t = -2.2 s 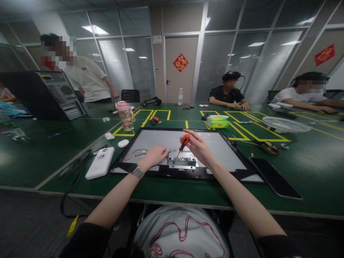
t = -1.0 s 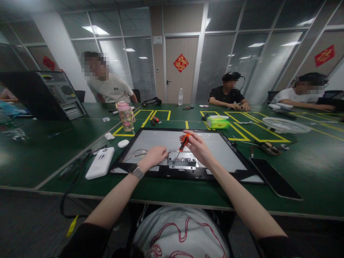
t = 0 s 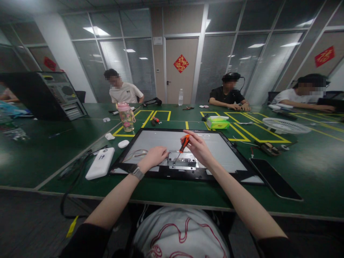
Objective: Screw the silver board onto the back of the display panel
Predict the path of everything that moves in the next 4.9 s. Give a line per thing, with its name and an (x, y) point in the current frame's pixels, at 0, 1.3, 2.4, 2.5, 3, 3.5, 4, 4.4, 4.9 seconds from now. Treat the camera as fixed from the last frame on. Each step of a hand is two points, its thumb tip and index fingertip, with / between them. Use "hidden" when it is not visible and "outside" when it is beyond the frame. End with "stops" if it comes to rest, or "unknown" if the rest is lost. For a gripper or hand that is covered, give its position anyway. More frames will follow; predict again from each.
right hand: (189, 137)/(184, 132) (188, 139)/(184, 134) (187, 139)/(184, 134) (189, 137)/(184, 133) (188, 138)/(184, 132) (186, 141)/(182, 137) (187, 140)/(183, 134) (187, 139)/(183, 133) (184, 143)/(181, 134)

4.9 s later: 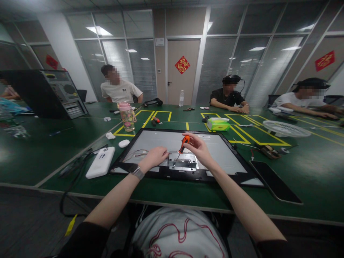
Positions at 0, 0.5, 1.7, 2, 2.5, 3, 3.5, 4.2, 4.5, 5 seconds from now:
orange and black screwdriver: (182, 148) (182, 148) (182, 148) (181, 148) (181, 148) (193, 145) (192, 146) (193, 148) (194, 149) (196, 149)
right hand: (185, 144)/(182, 135) (183, 145)/(183, 135) (183, 146)/(183, 133) (182, 147)/(182, 132) (182, 146)/(183, 132) (192, 138)/(194, 128) (189, 141)/(188, 133) (196, 135)/(191, 136) (197, 134)/(196, 141) (200, 133)/(199, 140)

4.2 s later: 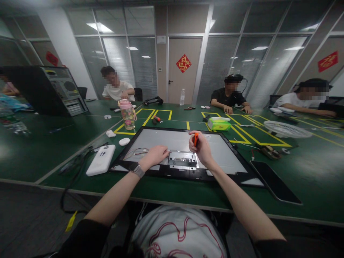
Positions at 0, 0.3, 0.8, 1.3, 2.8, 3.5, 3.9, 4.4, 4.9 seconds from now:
right hand: (196, 134)/(192, 135) (198, 134)/(196, 140) (201, 132)/(200, 140) (205, 129)/(199, 138) (201, 133)/(198, 141) (202, 131)/(197, 141) (204, 131)/(198, 138) (204, 130)/(197, 139) (200, 133)/(195, 140)

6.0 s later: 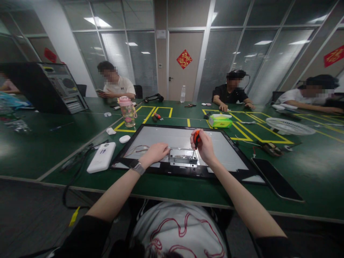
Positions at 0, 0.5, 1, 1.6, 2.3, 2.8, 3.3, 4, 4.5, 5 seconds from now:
right hand: (200, 130)/(193, 135) (199, 130)/(193, 131) (199, 131)/(192, 129) (201, 130)/(195, 128) (201, 128)/(197, 127) (202, 127)/(198, 135) (202, 128)/(199, 135) (202, 128)/(199, 135) (204, 126)/(197, 134) (202, 127)/(196, 134)

